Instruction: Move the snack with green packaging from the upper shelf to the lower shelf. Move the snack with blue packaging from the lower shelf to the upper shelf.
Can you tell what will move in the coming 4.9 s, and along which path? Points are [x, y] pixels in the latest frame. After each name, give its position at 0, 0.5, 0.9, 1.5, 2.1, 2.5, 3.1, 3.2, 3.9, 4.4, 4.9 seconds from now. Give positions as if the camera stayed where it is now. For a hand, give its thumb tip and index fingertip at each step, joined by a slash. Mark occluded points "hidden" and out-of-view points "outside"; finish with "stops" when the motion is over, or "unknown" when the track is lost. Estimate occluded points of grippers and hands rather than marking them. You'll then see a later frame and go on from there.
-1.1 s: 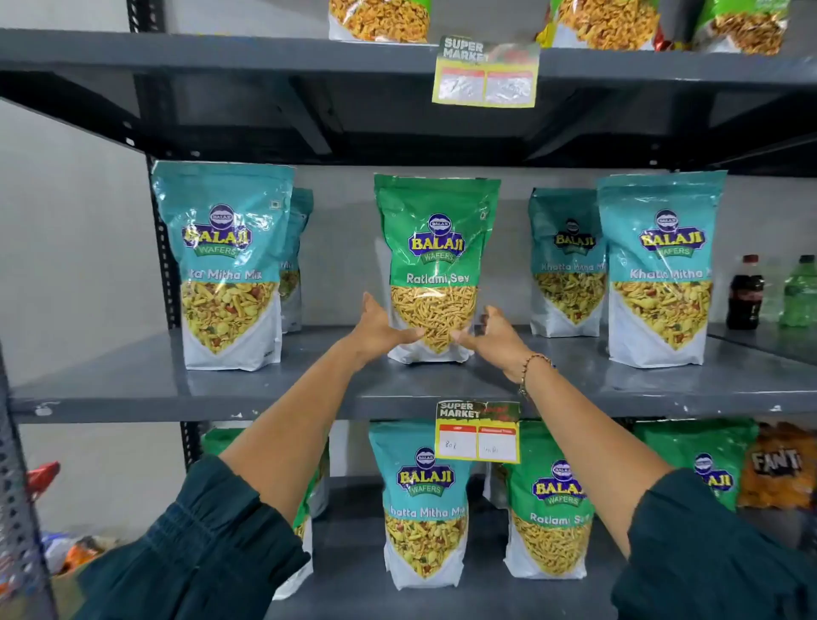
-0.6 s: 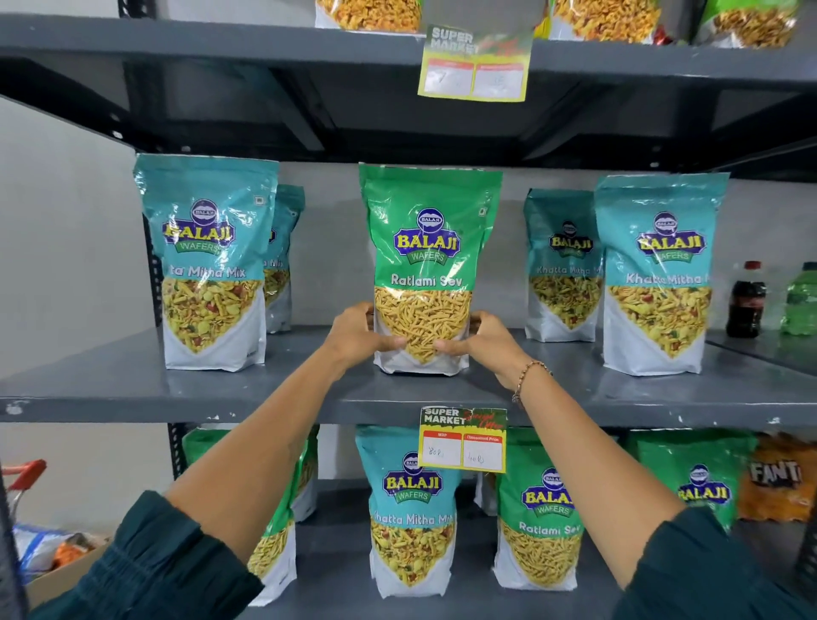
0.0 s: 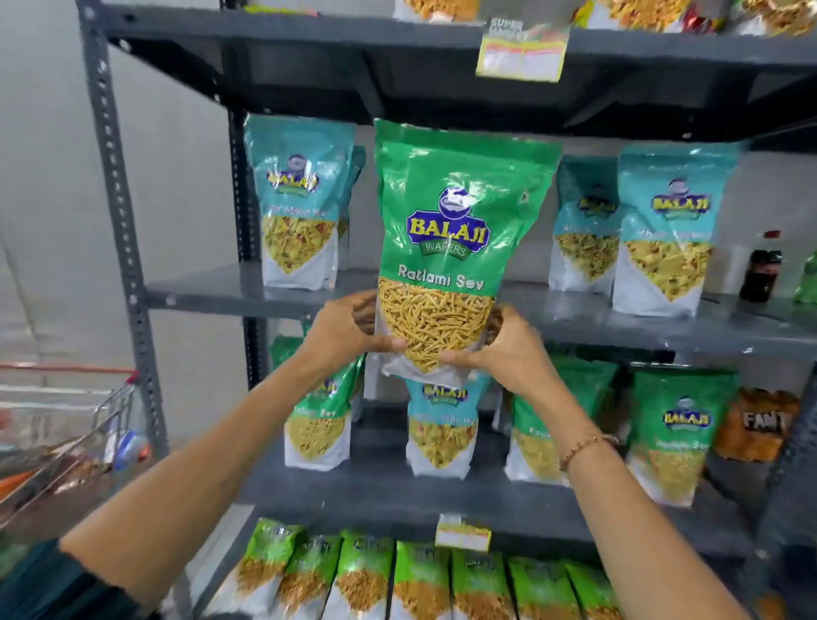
green Balaji Ratlami Sev pouch: [447, 253] [418, 399] [373, 418] [367, 410] stops
blue Balaji Khatta Mitha pouch: [442, 419] [442, 419] [442, 419] [442, 419] [446, 392] [448, 397] [479, 432] [481, 438] [460, 260] [461, 188] [468, 214]
left hand: [407, 350]/[393, 300] [387, 479]/[360, 441] [363, 483]/[335, 466] [351, 486]/[323, 465] [421, 454]/[397, 436] [426, 457]/[416, 435] [451, 488]/[443, 460] [452, 500]/[449, 468] [418, 364]/[413, 331] [432, 259]/[423, 243] [447, 267]/[439, 256]
right hand: [436, 358]/[470, 316] [406, 487]/[431, 446] [375, 487]/[397, 449] [380, 474]/[390, 448] [444, 456]/[461, 434] [446, 458]/[467, 450] [471, 492]/[506, 488] [474, 506]/[508, 495] [469, 360]/[486, 337] [463, 262]/[473, 246] [471, 268]/[479, 255]

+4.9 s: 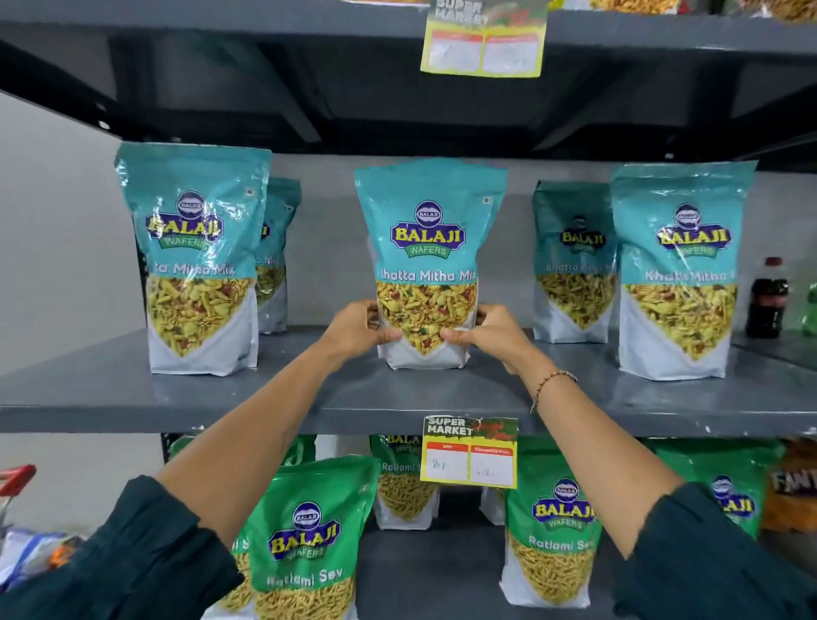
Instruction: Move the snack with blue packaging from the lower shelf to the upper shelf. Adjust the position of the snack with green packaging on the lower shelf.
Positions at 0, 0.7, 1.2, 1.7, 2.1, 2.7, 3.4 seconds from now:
green Balaji Ratlami Sev pouch: [306, 550] [306, 550] [306, 550] [306, 550] [305, 546] [407, 508] [407, 505]
blue Balaji Khatta Mitha pouch: [428, 265] [429, 269] [418, 366] stops
left hand: [405, 335]/[394, 319] [406, 334]/[393, 322] [351, 405]/[360, 412] outside outside/[252, 600] [390, 599]/[365, 565] [387, 593]/[362, 563]
right hand: [437, 335]/[446, 316] [437, 335]/[454, 326] [419, 418]/[412, 424] outside outside/[347, 591] [426, 597]/[446, 561] [425, 595]/[444, 555]

